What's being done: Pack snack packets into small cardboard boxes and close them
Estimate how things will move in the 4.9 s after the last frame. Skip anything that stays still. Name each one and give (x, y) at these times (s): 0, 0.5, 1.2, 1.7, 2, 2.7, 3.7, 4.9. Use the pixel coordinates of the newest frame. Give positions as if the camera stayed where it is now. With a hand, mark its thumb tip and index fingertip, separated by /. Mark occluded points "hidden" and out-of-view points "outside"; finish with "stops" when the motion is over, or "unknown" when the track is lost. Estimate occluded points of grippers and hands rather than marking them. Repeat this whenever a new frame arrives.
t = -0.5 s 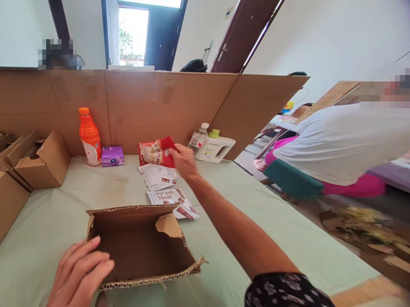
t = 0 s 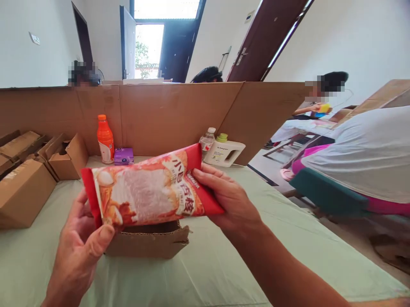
red snack packet: (149, 188) (137, 191) (170, 181) (137, 228) (140, 238) (146, 236) (154, 238) (160, 246)
white Super Meal packet: (175, 196) (175, 196) (175, 196) (175, 196) (175, 196) (175, 196) hidden (145, 229)
left hand: (108, 221)/(99, 183) (127, 196)/(122, 179) (108, 240)/(120, 235) (113, 240)/(119, 241) (123, 249)/(127, 246) (113, 279)/(141, 264) (118, 278)/(152, 250) (123, 269)/(148, 237)
right hand: (185, 169)/(175, 167) (160, 219)/(142, 198) (162, 206)/(157, 199) (158, 232)/(154, 232) (148, 235)/(151, 246) (161, 241)/(147, 238) unknown

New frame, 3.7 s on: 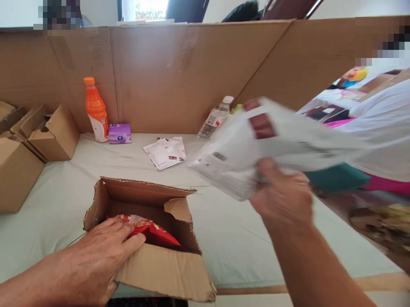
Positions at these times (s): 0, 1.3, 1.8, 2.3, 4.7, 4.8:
small cardboard box: (147, 235) (142, 223) (139, 222) (146, 230) (146, 243) (146, 237)
red snack packet: (149, 230) (155, 234) (157, 236) (155, 235) stops
white Super Meal packet: hidden (139, 217) (142, 219) (140, 218) hidden (146, 222)
white snack packet: (165, 153) (165, 153) (185, 152) (274, 147) hidden (138, 212)
white snack packet: (168, 140) (168, 140) (168, 140) (168, 140) (130, 231) (182, 280)
left hand: (107, 276)/(146, 242) (116, 258)/(143, 225) (114, 239)/(137, 225) (114, 270)/(137, 232) (122, 264)/(143, 225) (121, 264)/(141, 227)

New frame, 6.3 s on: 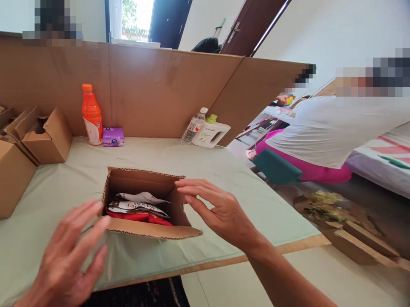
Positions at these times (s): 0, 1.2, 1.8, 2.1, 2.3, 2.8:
small cardboard box: (146, 205) (149, 207) (146, 201) (143, 203) (145, 206) (136, 206)
left hand: (99, 241)/(114, 222) (102, 222)/(110, 205) (109, 207)/(103, 186) (108, 209)/(114, 192) (109, 211)/(118, 200) (105, 242)/(111, 218)
right hand: (187, 195)/(175, 193) (185, 232)/(176, 227) (178, 208)/(195, 177) (173, 212)/(161, 197) (175, 233)/(167, 206) (173, 213)/(163, 198)

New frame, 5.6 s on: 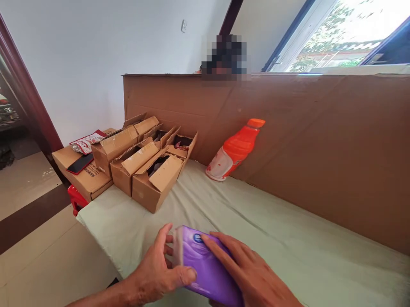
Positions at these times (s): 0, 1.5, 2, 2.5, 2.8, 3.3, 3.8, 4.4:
purple tissue pack: (205, 264) (78, 143) stops
smartphone in red case: (81, 163) hidden (87, 159) (116, 231) (200, 255) (210, 254) (209, 256) (167, 259)

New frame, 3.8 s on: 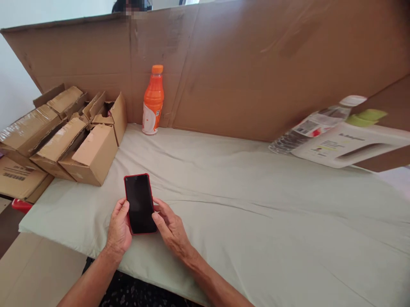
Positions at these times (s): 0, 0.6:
smartphone in red case: (140, 204) (105, 226)
left hand: (130, 198)/(129, 199) (95, 219)/(97, 217)
right hand: (153, 214)/(148, 200) (157, 212)/(148, 215)

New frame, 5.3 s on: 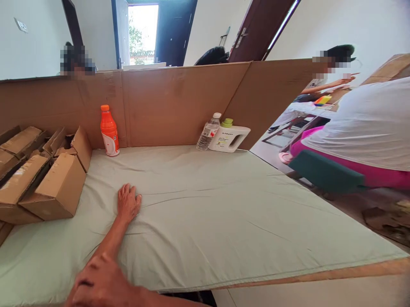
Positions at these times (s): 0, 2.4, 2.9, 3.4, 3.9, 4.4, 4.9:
smartphone in red case: hidden hidden (38, 286) (83, 255) (89, 251) (93, 249) (96, 247)

